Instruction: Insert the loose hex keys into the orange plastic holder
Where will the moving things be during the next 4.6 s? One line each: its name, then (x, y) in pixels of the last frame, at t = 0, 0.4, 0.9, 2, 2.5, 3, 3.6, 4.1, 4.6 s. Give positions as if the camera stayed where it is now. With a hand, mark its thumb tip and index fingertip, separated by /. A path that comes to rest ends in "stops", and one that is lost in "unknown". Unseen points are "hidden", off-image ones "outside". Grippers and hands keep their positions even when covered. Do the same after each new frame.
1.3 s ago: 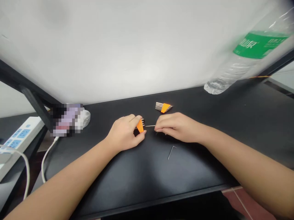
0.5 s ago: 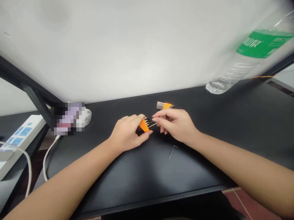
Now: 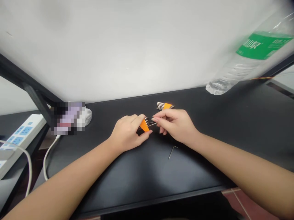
orange hex key holder: (144, 126) (144, 125) (146, 126) (146, 125) (148, 128) (146, 127) (138, 119) (141, 120) (142, 122)
left hand: (150, 131)/(146, 122) (148, 129)/(145, 119) (148, 129)/(147, 118) (148, 130)/(148, 117) (152, 135)/(152, 120) (151, 134)/(150, 120) (142, 124)/(142, 113) (145, 125)/(144, 113) (147, 127)/(145, 116)
right hand: (154, 119)/(154, 120) (152, 120)/(157, 125) (151, 121)/(160, 129) (153, 130)/(150, 133) (152, 131)/(158, 135) (152, 133)/(153, 130) (159, 126)/(156, 122) (162, 128)/(162, 129) (157, 126)/(156, 129)

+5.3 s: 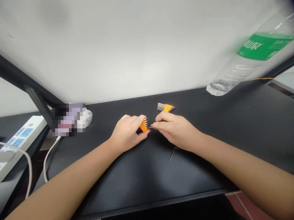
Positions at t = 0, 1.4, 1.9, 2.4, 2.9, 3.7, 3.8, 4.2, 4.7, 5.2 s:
orange hex key holder: (144, 126) (142, 123) (143, 126) (144, 127) (143, 127) (143, 125) (140, 124) (131, 113) stops
orange hex key holder: (167, 108) (167, 108) (167, 108) (167, 108) (167, 108) (167, 108) (167, 108) (161, 113) (147, 123) (149, 129)
thin silver hex key: (173, 154) (162, 140) (153, 132) (153, 131) (151, 128) (149, 129) hidden hidden hidden hidden
left hand: (147, 130)/(146, 120) (146, 128)/(146, 118) (147, 131)/(147, 121) (149, 132)/(146, 122) (150, 133)/(145, 123) (148, 131)/(145, 121) (145, 129)/(143, 117) (135, 120)/(136, 107) (144, 128)/(148, 122) (147, 134)/(155, 125)
right hand: (158, 128)/(153, 131) (172, 142)/(174, 145) (161, 135)/(163, 137) (162, 133)/(165, 136) (161, 130)/(158, 133) (156, 129)/(154, 131) (161, 120)/(158, 121) (166, 116)/(160, 111) (156, 129)/(148, 123) (159, 129)/(153, 125)

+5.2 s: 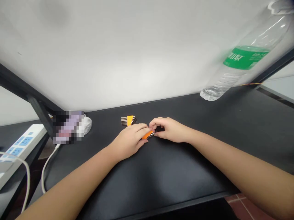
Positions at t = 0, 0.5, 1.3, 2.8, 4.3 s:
left hand: (146, 140)/(153, 131) (144, 142)/(154, 133) (151, 145)/(148, 134) (151, 142)/(150, 135) (149, 144)/(147, 138)
right hand: (157, 134)/(151, 131) (157, 136)/(149, 129) (151, 144)/(141, 131) (152, 140)/(145, 129) (151, 137)/(150, 130)

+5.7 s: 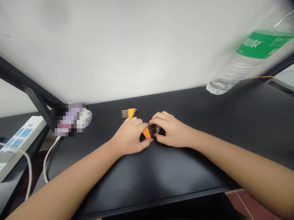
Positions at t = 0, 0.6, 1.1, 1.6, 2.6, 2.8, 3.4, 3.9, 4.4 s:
orange hex key holder: (147, 133) (146, 134) (148, 130) (151, 130) (155, 132) (155, 132) (155, 134) (151, 129) (148, 129)
left hand: (151, 140)/(147, 132) (150, 139)/(145, 134) (154, 135)/(148, 130) (152, 132)/(153, 131) (153, 135)/(155, 133) (152, 135)/(155, 133) (153, 137)/(156, 134) (143, 129)/(149, 127) (143, 129)/(145, 130)
right hand: (157, 135)/(150, 128) (157, 134)/(151, 128) (152, 136)/(148, 131) (155, 132)/(152, 134) (151, 141)/(150, 139) (153, 136)/(149, 138) (155, 129)/(149, 129) (167, 125)/(155, 118) (158, 130)/(151, 126)

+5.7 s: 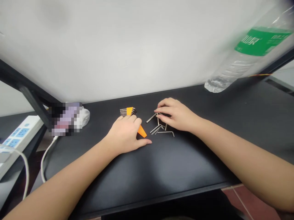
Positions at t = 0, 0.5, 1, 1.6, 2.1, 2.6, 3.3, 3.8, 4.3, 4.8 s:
orange hex key holder: (142, 131) (140, 127) (142, 124) (144, 127) (144, 125) (145, 126) (144, 126) (142, 125) (142, 125) (142, 128)
large silver hex key: (152, 117) (159, 119) (155, 116) (149, 121) (151, 120) (150, 119) (148, 118) (145, 117) stops
long silver hex key: (158, 120) (158, 120) (158, 120) hidden hidden hidden hidden (166, 125) (155, 115) (151, 120)
left hand: (149, 141)/(139, 128) (146, 134)/(142, 124) (147, 132)/(144, 120) (150, 135)/(148, 122) (150, 134)/(146, 117) (151, 137)/(148, 119) (148, 135)/(147, 122) (147, 133)/(144, 121) (147, 132)/(143, 121) (148, 135)/(144, 124)
right hand: (159, 117)/(155, 115) (165, 118)/(163, 118) (162, 118)/(161, 120) (154, 123)/(148, 124) (155, 121)/(150, 121) (153, 122)/(149, 122) (158, 119)/(150, 116) (175, 121)/(172, 121) (166, 114)/(165, 115) (164, 119)/(157, 122)

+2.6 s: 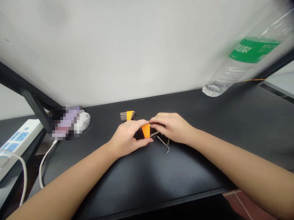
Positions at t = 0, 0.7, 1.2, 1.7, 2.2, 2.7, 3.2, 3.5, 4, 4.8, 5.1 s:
large silver hex key: (151, 123) (148, 122) (146, 121) (144, 121) (145, 123) (145, 121) (144, 120) (145, 120) (147, 122) (145, 120) (145, 120)
long silver hex key: hidden hidden (167, 129) (156, 119) (152, 124) (146, 125) (146, 124) (146, 124) (148, 125) (146, 124) (146, 124)
medium silver hex key: (168, 142) (168, 142) (168, 142) (168, 142) (168, 142) (168, 142) (170, 137) (162, 123) (155, 124) (147, 128) (149, 127)
medium silver hex key: (164, 143) (164, 143) (164, 143) (164, 143) (164, 143) (164, 143) (164, 143) (164, 143) (164, 143) (156, 147) (160, 137)
left hand: (152, 141)/(149, 124) (149, 139)/(148, 126) (148, 137)/(145, 125) (148, 136)/(144, 125) (149, 139)/(145, 128) (148, 137)/(144, 126) (148, 137)/(142, 126) (148, 137)/(143, 125) (149, 139)/(144, 126) (147, 137)/(143, 126) (148, 137)/(143, 124)
right hand: (154, 126)/(149, 126) (159, 123)/(151, 121) (175, 125)/(172, 125) (167, 118)/(166, 119) (165, 123)/(158, 126) (165, 125)/(162, 126) (178, 132)/(176, 132) (170, 122)/(169, 122) (164, 122)/(164, 126) (167, 148)/(170, 151) (169, 138)/(170, 140)

